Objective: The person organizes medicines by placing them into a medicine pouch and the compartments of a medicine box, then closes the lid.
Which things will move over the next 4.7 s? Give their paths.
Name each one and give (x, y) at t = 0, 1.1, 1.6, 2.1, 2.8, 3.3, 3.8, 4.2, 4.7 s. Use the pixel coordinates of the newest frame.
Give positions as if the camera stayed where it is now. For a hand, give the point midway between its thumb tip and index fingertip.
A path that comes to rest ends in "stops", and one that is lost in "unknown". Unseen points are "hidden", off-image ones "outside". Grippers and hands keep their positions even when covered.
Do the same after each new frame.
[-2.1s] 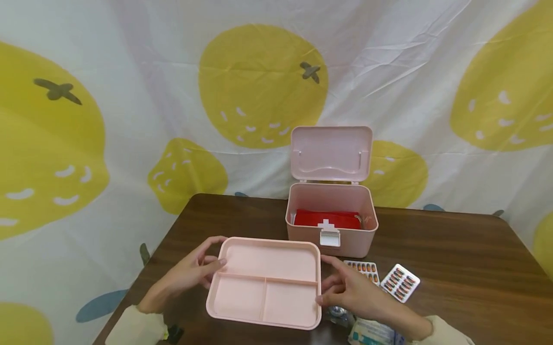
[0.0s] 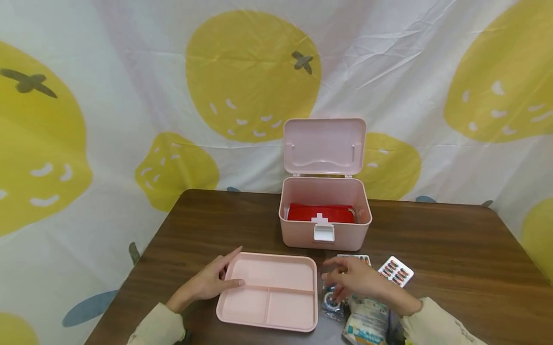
pink divided tray: (269, 291) (270, 292) (273, 290) (277, 288) (284, 288) stops
blister pack of orange capsules: (357, 263) (355, 266) (355, 265) (356, 261) (306, 283) (269, 297) (261, 300) stops
left hand: (248, 259) (250, 260) (253, 259) (255, 258) (263, 256) stops
right hand: (323, 266) (361, 254) (362, 258) (358, 251) (314, 272) (279, 286) (272, 289) (271, 292) (270, 296)

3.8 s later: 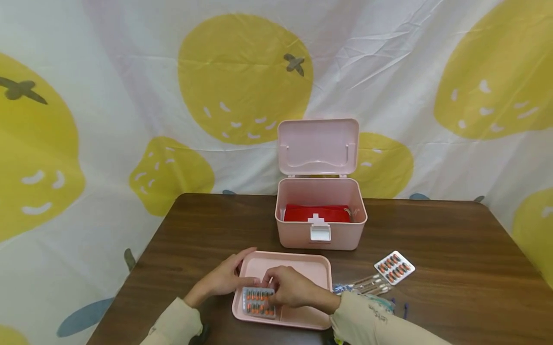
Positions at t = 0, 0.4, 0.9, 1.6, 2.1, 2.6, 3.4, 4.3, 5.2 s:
blister pack of orange capsules: (394, 267) (394, 267) (394, 267) (394, 267) (394, 267) (394, 269) (394, 267) (396, 257) (330, 279)
right hand: (271, 291) (269, 294) (269, 298) (280, 288) (339, 265) (384, 248) (392, 254) (389, 240) (331, 263)

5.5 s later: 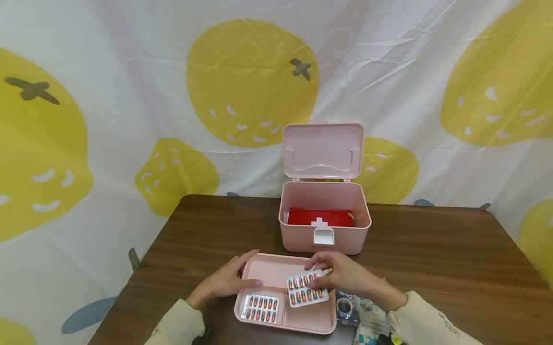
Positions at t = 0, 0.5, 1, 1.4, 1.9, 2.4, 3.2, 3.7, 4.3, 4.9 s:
blister pack of orange capsules: (308, 288) (279, 300) (265, 304) (261, 306) stops
right hand: (308, 273) (281, 287) (270, 291) (266, 294) (266, 296) (267, 297) (276, 288) (328, 267) (390, 285) (407, 310)

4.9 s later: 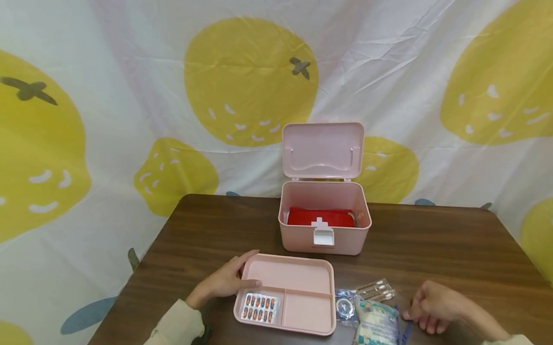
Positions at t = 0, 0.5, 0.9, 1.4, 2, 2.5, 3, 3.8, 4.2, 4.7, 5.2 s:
blue plastic tweezers: (404, 330) (408, 318) (406, 307) (375, 286) (319, 268) (295, 270) (284, 274) (282, 285) stops
right hand: (407, 311) (404, 293) (399, 274) (377, 259) (332, 252) (309, 257) (298, 265) (299, 279) (306, 271) (337, 254) (370, 257)

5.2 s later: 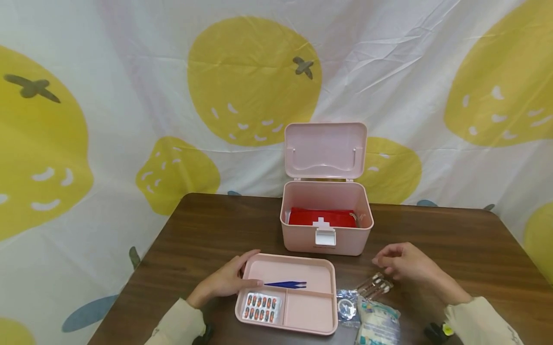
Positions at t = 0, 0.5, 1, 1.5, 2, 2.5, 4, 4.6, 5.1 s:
clear packet of cotton swabs: (373, 287) (374, 287) (377, 291) (375, 291) (379, 286) (380, 276) (327, 261) (306, 268) (291, 274)
right hand: (372, 258) (376, 266) (376, 278) (380, 280) (382, 273) (388, 263) (337, 252) (316, 259) (304, 265)

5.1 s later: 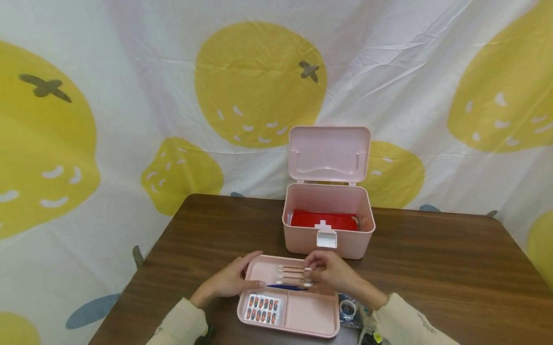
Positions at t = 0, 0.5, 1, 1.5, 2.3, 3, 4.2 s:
right hand: (307, 266) (304, 271) (305, 273) (306, 273) (331, 259) (345, 266) (348, 292)

